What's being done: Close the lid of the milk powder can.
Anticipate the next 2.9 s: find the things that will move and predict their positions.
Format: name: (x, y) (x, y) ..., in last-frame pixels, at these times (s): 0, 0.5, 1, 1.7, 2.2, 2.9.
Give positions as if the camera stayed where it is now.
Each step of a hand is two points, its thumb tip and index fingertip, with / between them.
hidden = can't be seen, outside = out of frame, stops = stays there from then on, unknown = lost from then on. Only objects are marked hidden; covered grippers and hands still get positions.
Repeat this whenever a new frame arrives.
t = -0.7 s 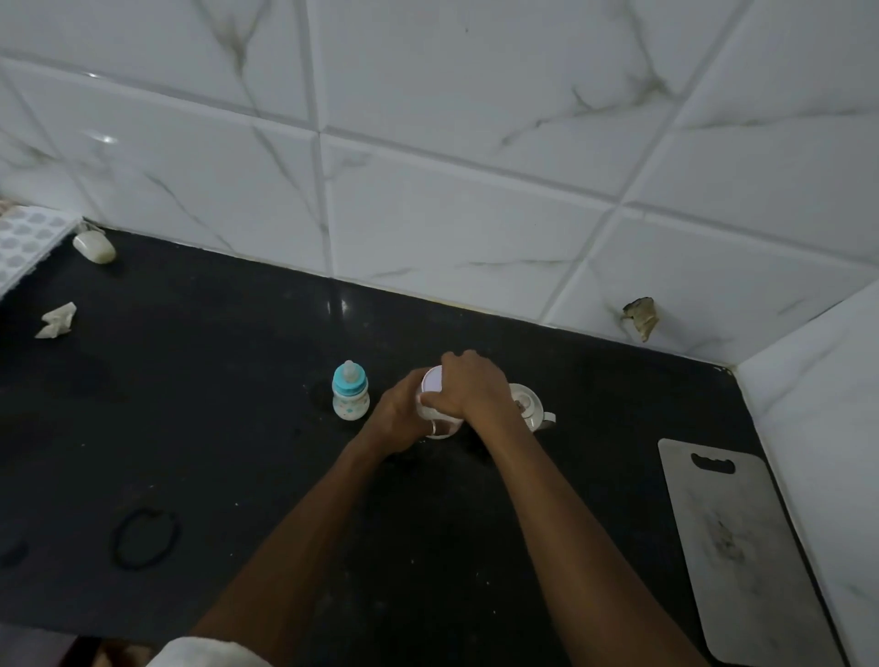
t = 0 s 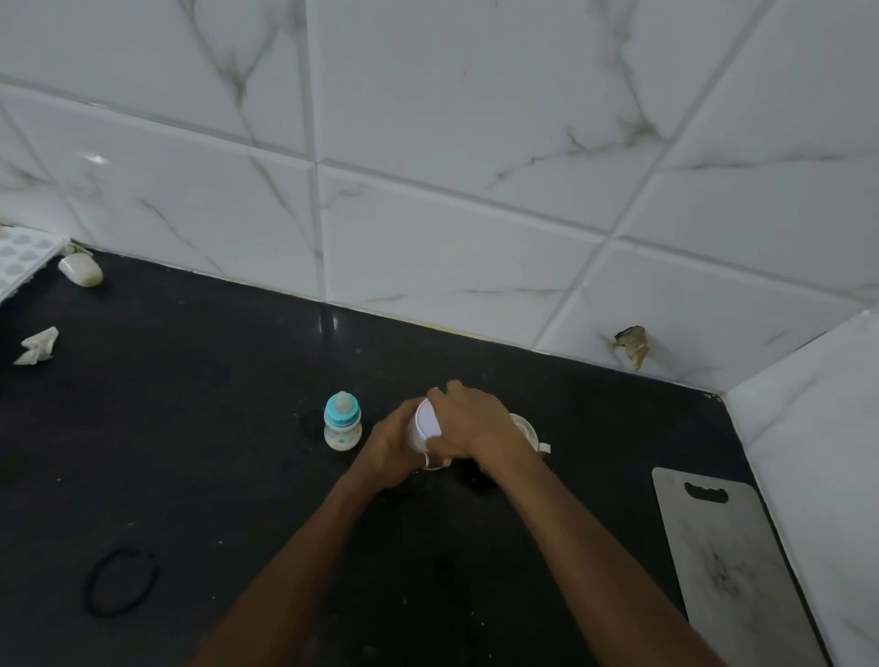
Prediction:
right hand: (430, 439)/(433, 397) (452, 437)/(420, 380) (420, 424)/(445, 400) (417, 432)/(442, 395) (434, 441)/(419, 394) (424, 443)/(441, 390)

